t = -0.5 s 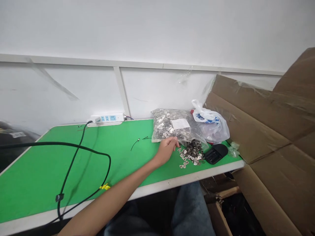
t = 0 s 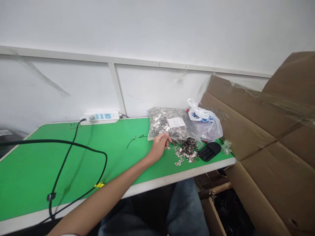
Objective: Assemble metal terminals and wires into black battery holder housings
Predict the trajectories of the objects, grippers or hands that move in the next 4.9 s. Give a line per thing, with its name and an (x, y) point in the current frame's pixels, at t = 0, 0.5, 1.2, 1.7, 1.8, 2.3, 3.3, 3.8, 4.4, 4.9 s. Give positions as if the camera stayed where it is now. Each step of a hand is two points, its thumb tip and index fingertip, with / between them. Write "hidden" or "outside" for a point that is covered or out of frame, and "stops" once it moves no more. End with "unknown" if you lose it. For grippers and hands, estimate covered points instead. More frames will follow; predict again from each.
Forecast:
black battery holder housing: hidden (159, 144) (113, 121) (123, 120) (124, 121) (141, 130) (147, 138) (147, 137) (144, 140) (145, 124)
black battery holder housing: hidden (167, 122) (125, 154) (132, 153) (133, 154) stops
left hand: (170, 132)/(170, 142) (125, 129)/(156, 131) (95, 119)/(119, 120) (129, 120)/(120, 119) (134, 123)/(120, 118) (127, 122)/(143, 121) (138, 137)/(144, 125) (140, 136)/(143, 128) (139, 137)/(142, 130) (149, 127)/(149, 119)

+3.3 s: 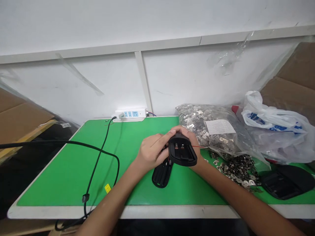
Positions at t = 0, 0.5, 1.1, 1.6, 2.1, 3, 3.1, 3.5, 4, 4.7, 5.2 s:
black battery holder housing: (182, 149) (182, 147) (176, 148) (178, 127) (182, 141) (176, 119) (179, 117) (178, 126) (174, 126) (170, 123) (175, 139)
left hand: (169, 145)/(177, 131) (172, 144)/(175, 134) (170, 144)/(174, 135) (183, 132)/(183, 120) (180, 142)/(188, 126) (164, 118)/(163, 119) (168, 122)/(162, 119) (179, 134)/(170, 121) (157, 114)/(167, 127) (174, 131)/(178, 127) (178, 150)/(180, 144)
right hand: (182, 129)/(172, 134) (179, 129)/(169, 134) (177, 130)/(168, 137) (187, 111)/(173, 122) unknown

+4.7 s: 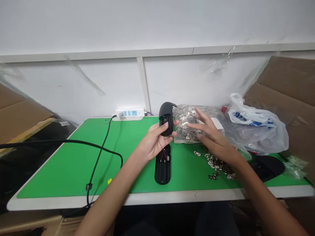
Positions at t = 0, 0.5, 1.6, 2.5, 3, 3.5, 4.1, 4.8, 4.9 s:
black battery holder housing: (167, 119) (172, 134) hidden (168, 116) (170, 117) (172, 116) (172, 118) (176, 127) (175, 127)
left hand: (170, 125)/(174, 122) (174, 144)/(175, 139) unknown
right hand: (196, 136)/(186, 128) (196, 156)/(194, 151) (176, 127)/(174, 127) (174, 130)/(179, 124) (172, 130)/(177, 128) (174, 128)/(178, 129) (175, 128)/(179, 131) (179, 137)/(178, 132) (179, 138)/(177, 134)

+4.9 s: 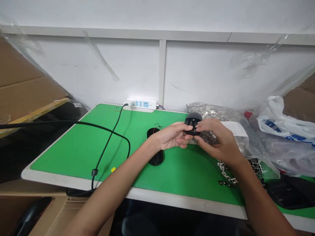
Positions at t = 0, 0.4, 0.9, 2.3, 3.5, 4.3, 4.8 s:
black battery holder housing: (193, 124) (192, 124) (193, 124) (202, 117) (192, 117) (197, 124) (195, 122)
left hand: (195, 129)/(190, 132) (202, 129)/(191, 132) (199, 132)/(188, 133) (194, 143)/(193, 134) (193, 119)/(192, 126) (197, 125)/(193, 135) (195, 125)/(191, 133)
right hand: (196, 137)/(196, 132) (196, 139)/(193, 136) (195, 140)/(191, 139) (200, 138)/(199, 136) (189, 140)/(203, 139) (194, 143)/(190, 142) (194, 142)/(191, 141)

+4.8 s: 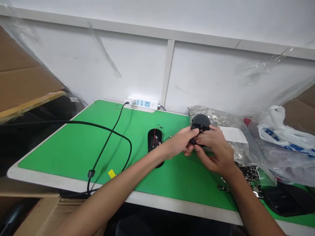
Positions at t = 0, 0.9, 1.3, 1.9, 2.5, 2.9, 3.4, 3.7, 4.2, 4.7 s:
black battery holder housing: (200, 127) (215, 132) (218, 131) (219, 134) (218, 133) (221, 136) (224, 138) (221, 136) (211, 129) (208, 134)
left hand: (200, 129)/(195, 137) (204, 158)/(207, 150) (201, 158)/(203, 152) (200, 160)/(204, 151) (202, 160)/(209, 149) (211, 166)/(211, 157) (216, 163)/(215, 157) (217, 163)/(214, 157) (221, 155)/(214, 141) (205, 159)/(208, 141)
right hand: (197, 146)/(196, 145) (204, 135)/(200, 124) (205, 139)/(200, 131) (204, 142)/(200, 134) (206, 141)/(200, 133) (243, 146)/(204, 129) (248, 154)/(204, 132) (243, 145)/(201, 131) (244, 125)/(212, 116) (214, 124)/(212, 117)

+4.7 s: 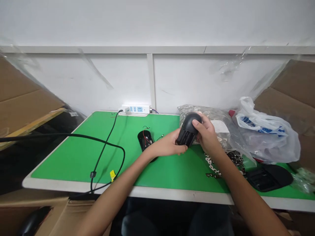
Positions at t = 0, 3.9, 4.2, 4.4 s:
right hand: (190, 121)/(191, 115) outside outside outside

